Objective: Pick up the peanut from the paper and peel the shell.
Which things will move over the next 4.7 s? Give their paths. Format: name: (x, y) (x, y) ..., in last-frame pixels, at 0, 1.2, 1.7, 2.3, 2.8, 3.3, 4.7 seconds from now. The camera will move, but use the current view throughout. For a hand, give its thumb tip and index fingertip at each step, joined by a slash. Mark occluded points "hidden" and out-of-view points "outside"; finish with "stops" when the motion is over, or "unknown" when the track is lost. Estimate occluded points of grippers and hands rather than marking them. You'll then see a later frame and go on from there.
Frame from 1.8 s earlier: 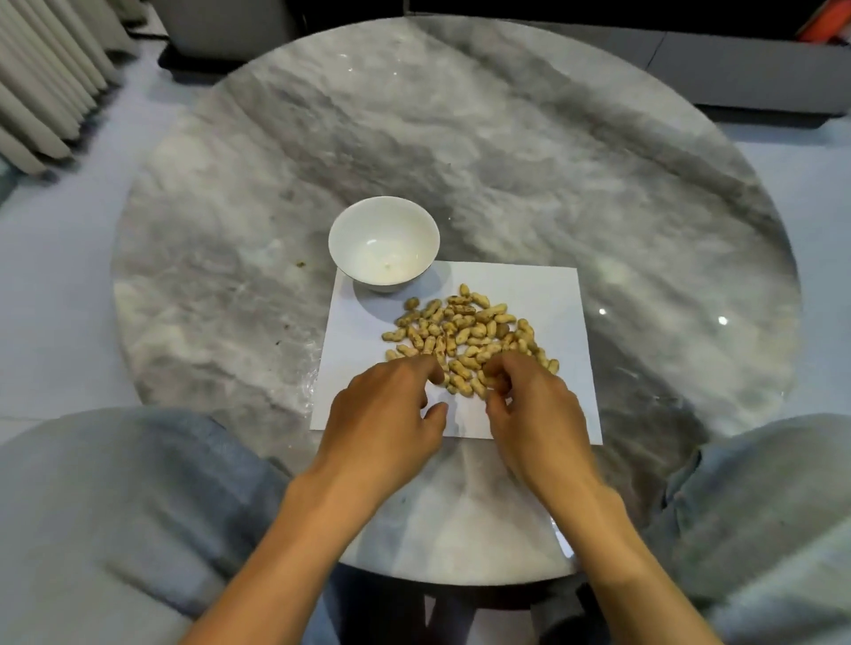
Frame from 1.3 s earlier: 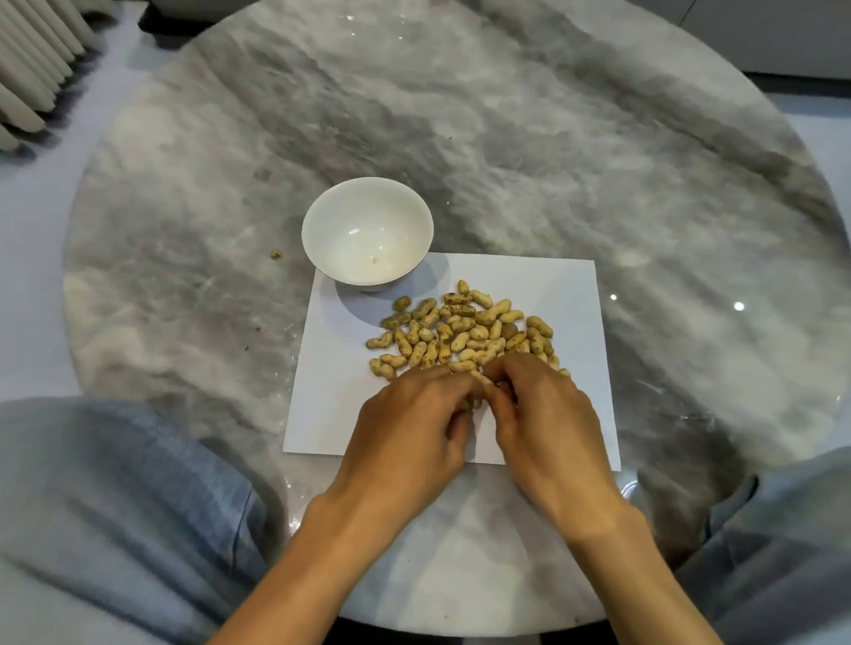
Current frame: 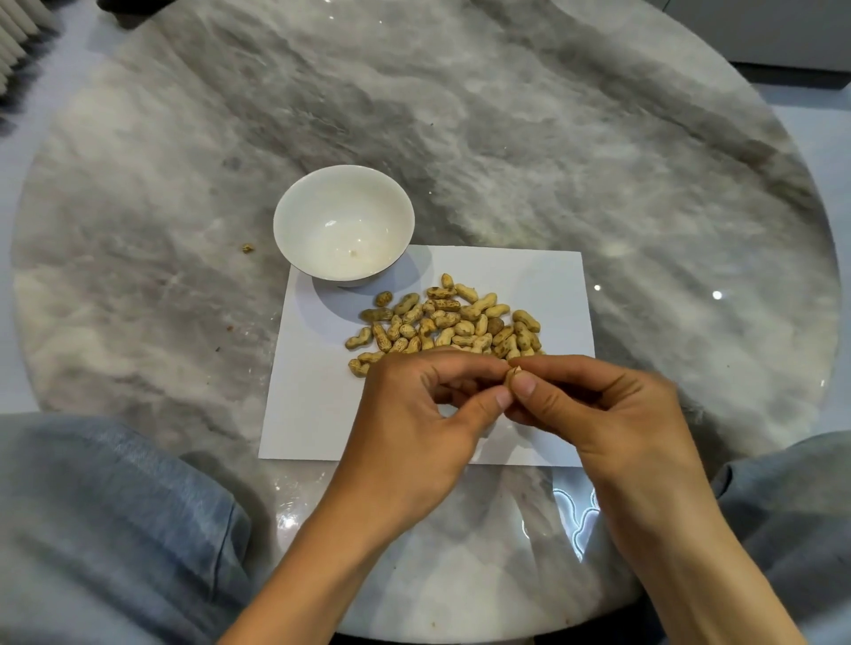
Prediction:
peanut in shell: (512, 378) (500, 368) (494, 364) (497, 370) (500, 365) (494, 360) (498, 369)
left hand: (507, 391)/(518, 368) (493, 374)/(507, 367) (485, 370)/(500, 363) (480, 368)/(484, 356) (472, 357)/(497, 352) (487, 365)/(504, 356) (492, 376)/(496, 359)
right hand: (520, 388)/(514, 366) (506, 370)/(494, 358) (493, 377)/(496, 357) (513, 374)/(499, 358) (495, 372)/(491, 361) (498, 369)/(496, 357) (507, 360)/(505, 350)

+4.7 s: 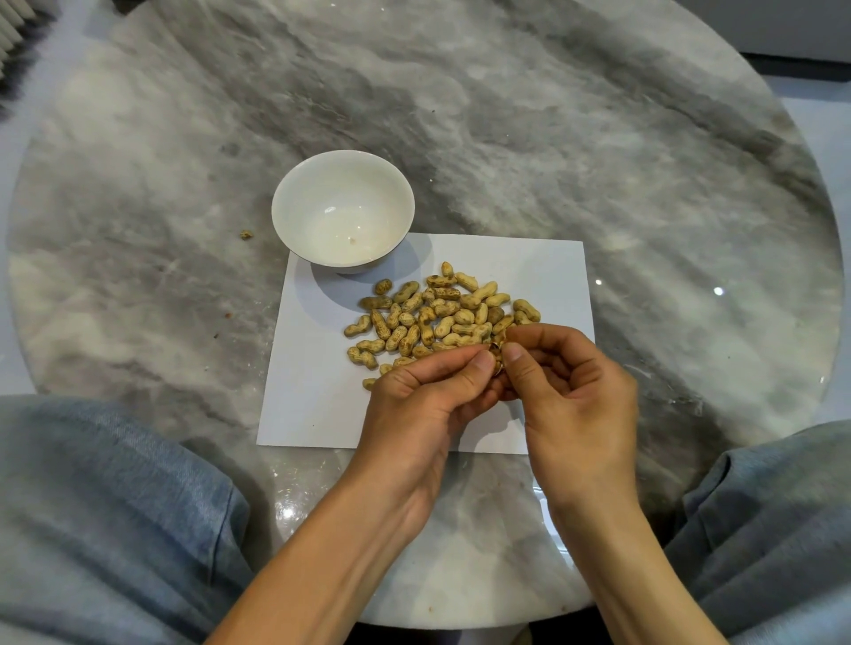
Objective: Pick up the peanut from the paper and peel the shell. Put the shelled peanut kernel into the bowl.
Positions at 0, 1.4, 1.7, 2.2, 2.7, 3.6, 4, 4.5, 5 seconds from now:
peanut in shell: (497, 356) (501, 356) (495, 358) (481, 355) (477, 347) hidden hidden hidden hidden
brown peanut kernels: hidden hidden hidden hidden hidden hidden (339, 222) (351, 241) (351, 241)
left hand: (491, 363)/(495, 347) (497, 358)/(493, 346) (494, 369)/(492, 354) (478, 361)/(481, 352) (476, 356)/(476, 342) (423, 346)/(447, 324) (411, 340)/(428, 316) (439, 385)/(450, 372) (427, 372)/(445, 350)
right hand: (506, 347)/(504, 337) (514, 348)/(497, 353) (504, 367)/(483, 360) (471, 369)/(478, 353) (473, 365)/(476, 350) (529, 256)/(504, 261) (541, 151)/(483, 166) (466, 380)/(457, 365) (440, 388)/(437, 356)

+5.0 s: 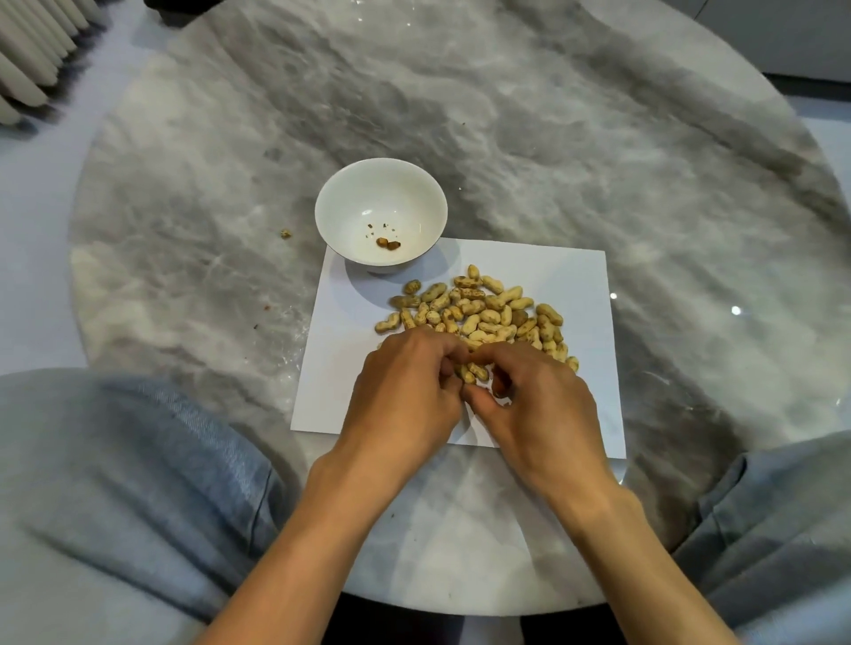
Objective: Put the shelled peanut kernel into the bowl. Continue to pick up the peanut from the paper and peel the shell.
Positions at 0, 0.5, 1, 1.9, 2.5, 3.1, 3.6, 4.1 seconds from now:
peanut in shell: (476, 371) (478, 344) (508, 322) (515, 317) (521, 329) (517, 323) (513, 328) (515, 309)
left hand: (453, 368)/(471, 349) (469, 344)/(476, 325) (498, 322)/(507, 307) (510, 323)/(510, 309) (521, 340)/(522, 318) (505, 332)/(525, 306) (531, 341)/(538, 319) (513, 320)/(522, 283)
right hand: (465, 385)/(463, 354) (491, 346)/(479, 358) (516, 329)/(491, 346) (516, 328)/(498, 318) (512, 337)/(499, 327) (522, 332)/(495, 321) (504, 340)/(487, 321) (518, 319)/(497, 305)

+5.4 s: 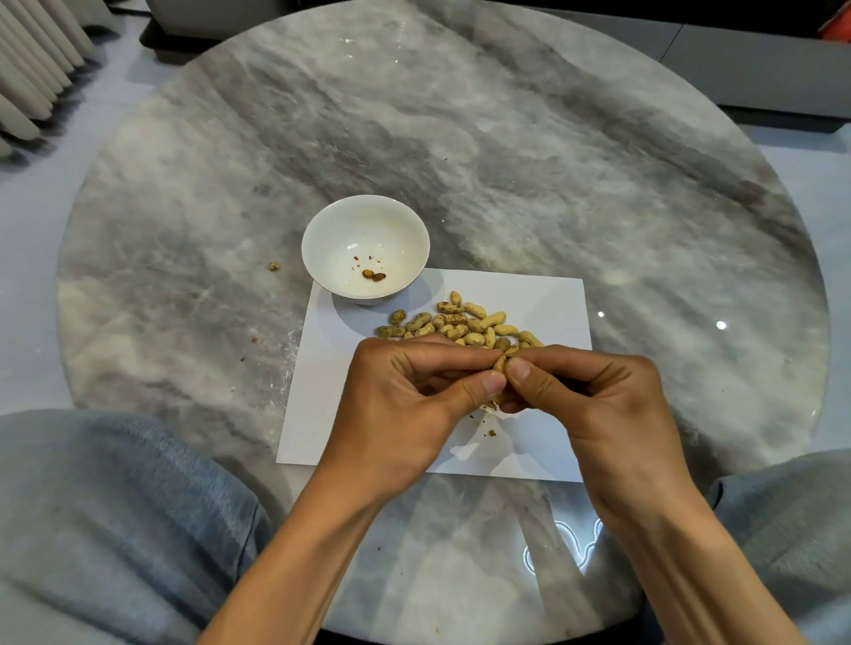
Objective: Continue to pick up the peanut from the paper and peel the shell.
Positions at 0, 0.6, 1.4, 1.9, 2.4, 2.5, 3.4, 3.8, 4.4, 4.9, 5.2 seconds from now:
peanut in shell: (504, 362) (500, 363) (486, 362) (510, 383) hidden hidden hidden hidden hidden hidden hidden
pale peanut kernel: hidden hidden hidden hidden (515, 394) (513, 393) (498, 386) (491, 383) (488, 375) (485, 368) (490, 366)
pale peanut kernel: hidden hidden hidden hidden (512, 413) (515, 412) (531, 407) hidden hidden hidden hidden
left hand: (496, 379)/(502, 348) (488, 359)/(495, 332) (474, 362)/(477, 340) (508, 392)/(526, 366) (497, 389)/(503, 361) (509, 403)/(519, 380) (509, 378)/(515, 387) (482, 362)/(496, 372) (480, 378)/(490, 358) (477, 372)/(490, 356) (483, 368)/(491, 358)
right hand: (509, 369)/(499, 363) (518, 356)/(497, 360) (501, 367)/(490, 367) (521, 356)/(482, 361) (532, 371)/(494, 358) (529, 370)/(488, 358) (523, 377)/(513, 354) (498, 389)/(476, 377) (510, 384)/(498, 371) (488, 375)/(487, 363) (484, 378)/(480, 355)

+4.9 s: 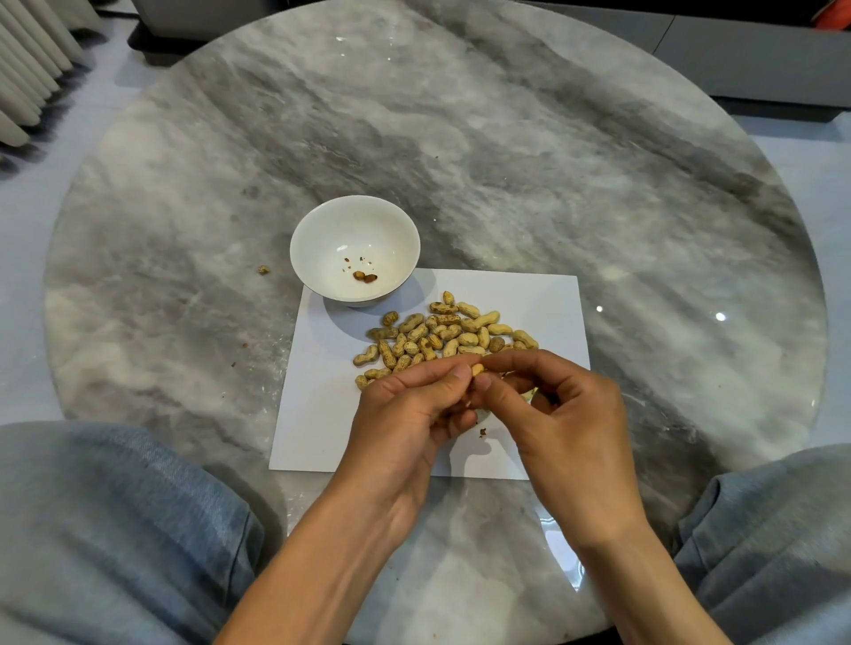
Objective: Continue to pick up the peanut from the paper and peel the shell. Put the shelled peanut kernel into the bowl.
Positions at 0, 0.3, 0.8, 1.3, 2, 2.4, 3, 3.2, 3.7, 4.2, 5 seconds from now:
pale peanut kernel: (477, 370) (482, 367) (484, 365) (437, 328) (369, 275) stops
left hand: (469, 373)/(482, 357) (475, 370)/(484, 359) (485, 374)/(489, 358) (418, 306)/(421, 306) (511, 404)/(509, 401) (494, 386)/(502, 379) (486, 381)/(504, 372) (488, 384)/(500, 388) (470, 359)/(498, 361) (480, 363)/(497, 362) (483, 362)/(486, 351)
right hand: (480, 377)/(479, 365) (476, 380)/(471, 356) (484, 379)/(475, 374) (496, 364)/(481, 383) (533, 343)/(476, 343) (532, 345)/(470, 344) (543, 339)/(494, 326) (507, 359)/(468, 346) (486, 361)/(465, 332) (485, 361)/(460, 326) (500, 363)/(490, 348)

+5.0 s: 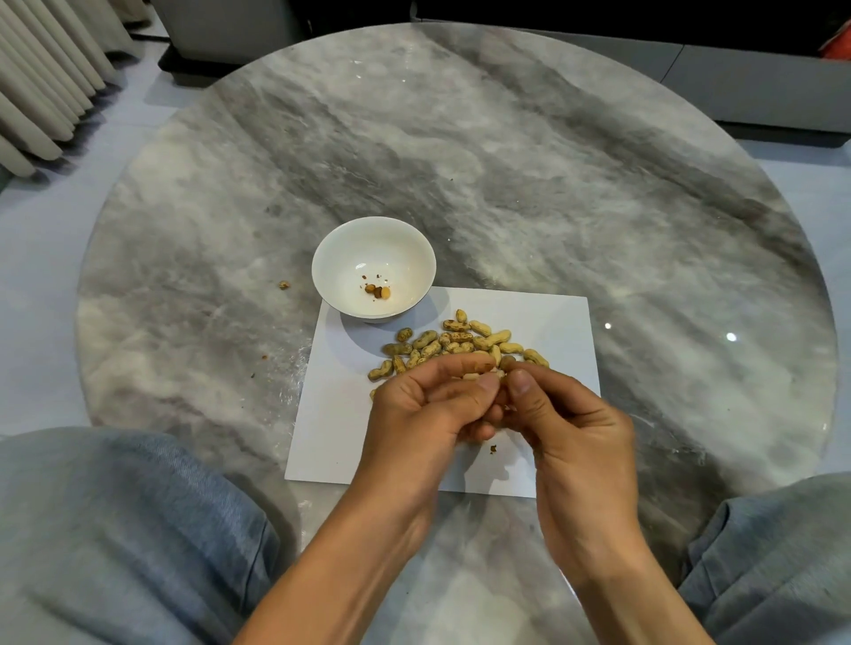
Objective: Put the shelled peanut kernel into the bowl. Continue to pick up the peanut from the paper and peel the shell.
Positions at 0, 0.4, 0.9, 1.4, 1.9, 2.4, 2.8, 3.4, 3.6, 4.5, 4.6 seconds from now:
peanut in shell: hidden hidden hidden hidden hidden (435, 420) (427, 405) (478, 394) (479, 386) (475, 381) (472, 388)
pale peanut kernel: (500, 374) (503, 381) (501, 385) (496, 388) (396, 287) (378, 284) stops
left hand: (497, 381)/(500, 370) (492, 387)/(510, 372) (501, 389)/(518, 369) (480, 378)/(491, 375) (398, 360)/(421, 344) (363, 411)/(376, 399) (406, 402)/(407, 394) (471, 396)/(479, 374) (467, 401)/(472, 390) (471, 387)/(480, 362) (465, 383)/(475, 363)
right hand: (514, 383)/(503, 368) (508, 391)/(489, 380) (504, 401)/(487, 378) (488, 396)/(485, 377) (444, 293)/(439, 261) (441, 426)/(433, 406) (437, 412)/(436, 402) (488, 392)/(467, 395) (489, 389)/(477, 377) (485, 383)/(455, 378) (481, 387)/(456, 387)

